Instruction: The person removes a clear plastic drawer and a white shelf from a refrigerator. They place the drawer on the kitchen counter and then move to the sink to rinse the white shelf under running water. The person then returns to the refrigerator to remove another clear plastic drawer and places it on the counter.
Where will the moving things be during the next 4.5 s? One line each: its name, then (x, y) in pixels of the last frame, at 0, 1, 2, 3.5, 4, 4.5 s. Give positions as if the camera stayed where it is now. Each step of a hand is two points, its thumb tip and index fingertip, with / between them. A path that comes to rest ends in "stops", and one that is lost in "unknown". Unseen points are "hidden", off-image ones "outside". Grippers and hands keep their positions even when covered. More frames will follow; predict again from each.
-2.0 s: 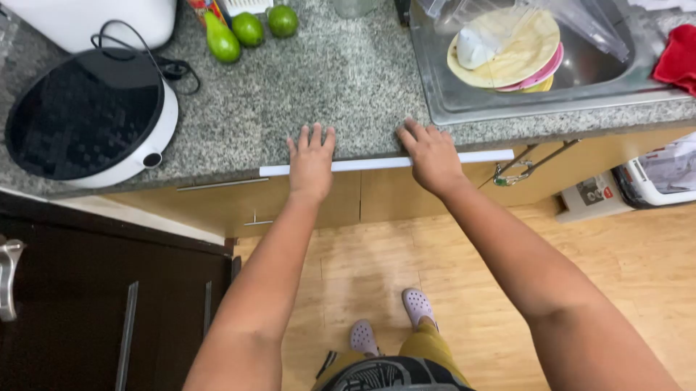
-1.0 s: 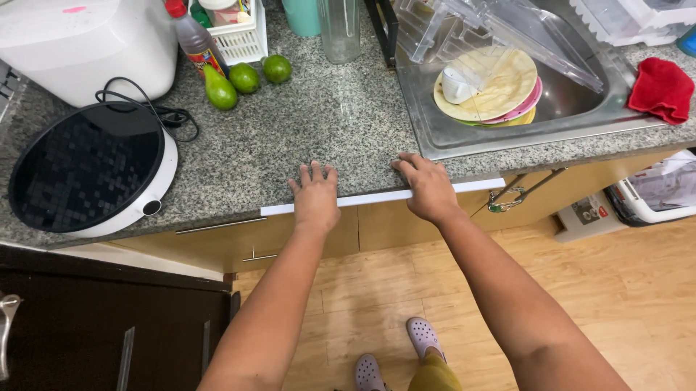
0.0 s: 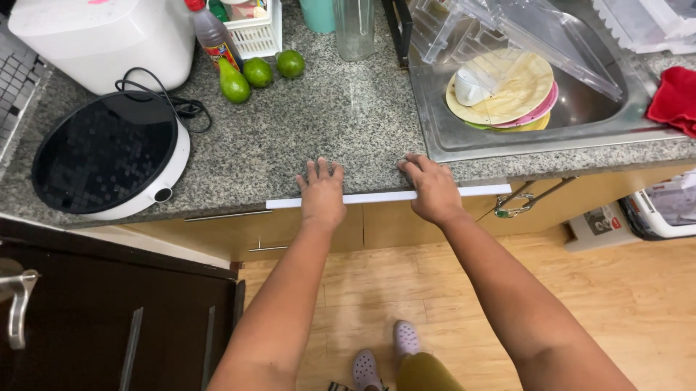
sauce bottle with red cap: (214, 37) (214, 37) (214, 37) (214, 37) (214, 37) outside
left hand: (333, 198)/(334, 164) (321, 191)/(321, 150) (319, 123)/(295, 75) (233, 14)/outside (252, 4)/outside (227, 8)/outside
right hand: (420, 192)/(401, 166) (410, 179)/(390, 153) (358, 133)/(359, 89) (246, 1)/outside outside outside

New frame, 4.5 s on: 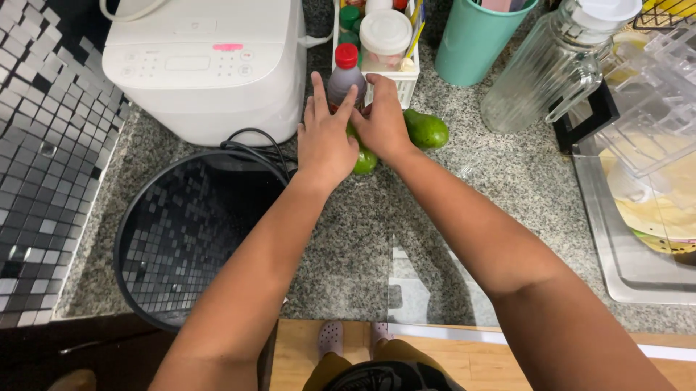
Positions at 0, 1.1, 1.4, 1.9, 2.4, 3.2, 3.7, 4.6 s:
sauce bottle with red cap: (346, 81) (341, 77) (330, 74) (330, 71) (309, 82) stops
green avocado: (364, 159) (364, 159) (364, 159) (364, 159) (346, 133) (337, 134) (299, 133) (304, 129)
green avocado: (403, 141) (403, 141) (403, 141) (403, 141) (403, 141) (403, 141) (349, 138) (355, 129)
green avocado: (428, 131) (428, 131) (428, 131) (428, 131) (425, 127) (428, 130) (382, 121) (381, 117)
left hand: (349, 142)/(355, 87) (345, 141)/(361, 94) (340, 143)/(351, 93) (347, 142)/(350, 90) (386, 170)/(388, 115) (357, 165)/(369, 130) (322, 157)/(331, 132) (345, 137)/(355, 101)
right hand: (350, 108)/(370, 75) (333, 109)/(364, 83) (334, 106)/(356, 89) (346, 103)/(362, 95) (419, 130)/(430, 110) (421, 151)/(444, 117) (375, 139)/(398, 109) (375, 133)/(397, 103)

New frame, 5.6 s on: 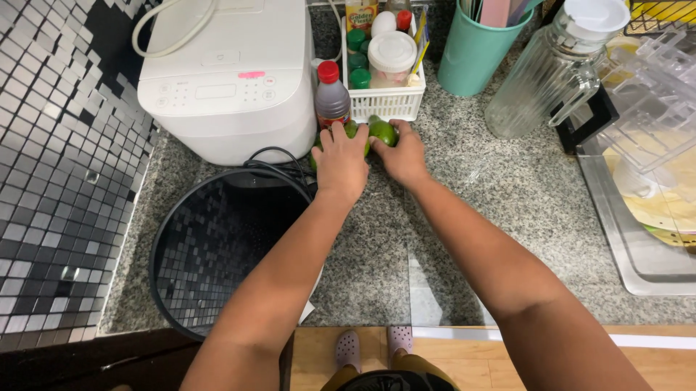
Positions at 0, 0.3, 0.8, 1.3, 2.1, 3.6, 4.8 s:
green avocado: (315, 155) (317, 156) (332, 153) stops
green avocado: (352, 135) (354, 135) (359, 143) (365, 151) stops
green avocado: (382, 134) (380, 134) (377, 134) (388, 138) (409, 144) stops
left hand: (360, 166)/(362, 130) (360, 157)/(365, 132) (362, 152)/(363, 143) (399, 162)/(386, 110) (490, 232)/(484, 185) (458, 221)/(458, 195) (463, 237)/(464, 206)
right hand: (372, 141)/(393, 123) (375, 147)/(392, 124) (379, 148)/(386, 123) (396, 161)/(411, 124) (489, 204)/(509, 171) (469, 307)/(468, 218) (495, 310)/(477, 242)

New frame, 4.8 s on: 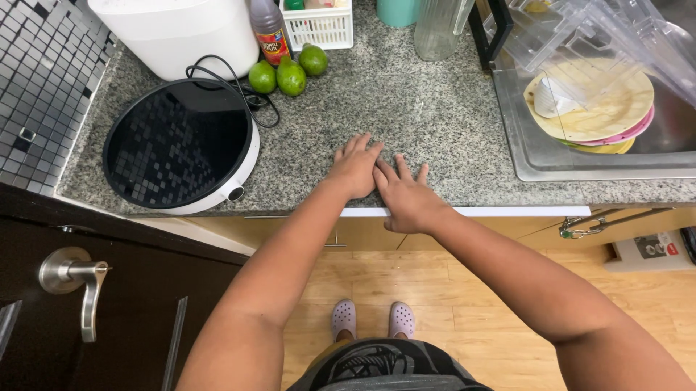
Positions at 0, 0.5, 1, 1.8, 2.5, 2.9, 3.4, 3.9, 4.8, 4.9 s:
glass shelf with white trim: (451, 148) (451, 148) (444, 146) (427, 139) (424, 133) (423, 128) (422, 127) (418, 126) (389, 171) (389, 171)
left hand: (376, 169)/(381, 142) (375, 179)/(377, 147) (366, 174)/(366, 145) (354, 175)/(355, 144) (345, 188)/(349, 164) (336, 182)/(347, 166) (333, 179)/(340, 174) (337, 174)/(343, 169) (405, 166)/(406, 127) (404, 165)/(404, 127)
right hand: (389, 224)/(376, 164) (387, 222)/(375, 172) (368, 215)/(361, 170) (353, 201)/(349, 175) (348, 190)/(347, 171) (363, 191)/(366, 182) (379, 193)/(380, 184) (377, 189)/(377, 180) (420, 164)/(434, 134) (419, 166)/(431, 135)

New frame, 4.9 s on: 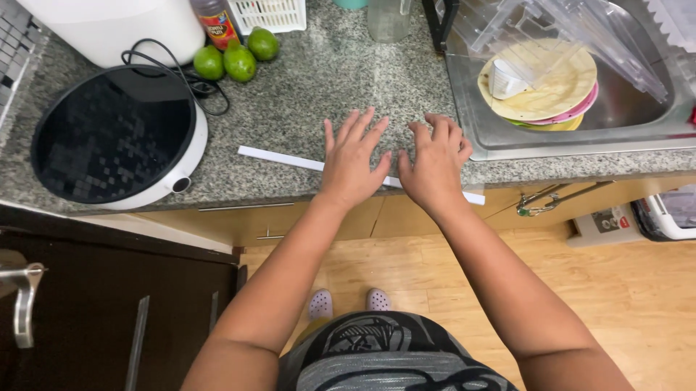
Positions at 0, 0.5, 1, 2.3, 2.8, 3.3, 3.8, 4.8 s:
left hand: (388, 156)/(385, 119) (392, 161)/(379, 119) (436, 215)/(424, 167) (550, 381)/(584, 322) outside outside outside outside
right hand: (402, 156)/(412, 125) (404, 180)/(416, 136) (443, 226)/(465, 184) (538, 379)/(598, 353) outside outside outside outside

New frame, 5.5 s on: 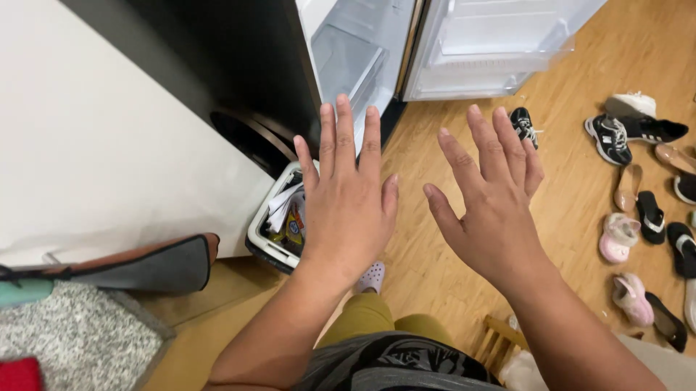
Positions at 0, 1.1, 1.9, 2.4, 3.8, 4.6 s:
left hand: (394, 181)/(368, 111) (431, 126)/(400, 75) (479, 112)/(454, 55) (518, 113)/(495, 69) (554, 105)/(535, 75) (439, 124)/(425, 98)
right hand: (429, 191)/(443, 134) (479, 108)/(469, 56) (499, 104)/(483, 46) (522, 104)/(504, 49) (538, 90)/(527, 48) (451, 104)/(442, 73)

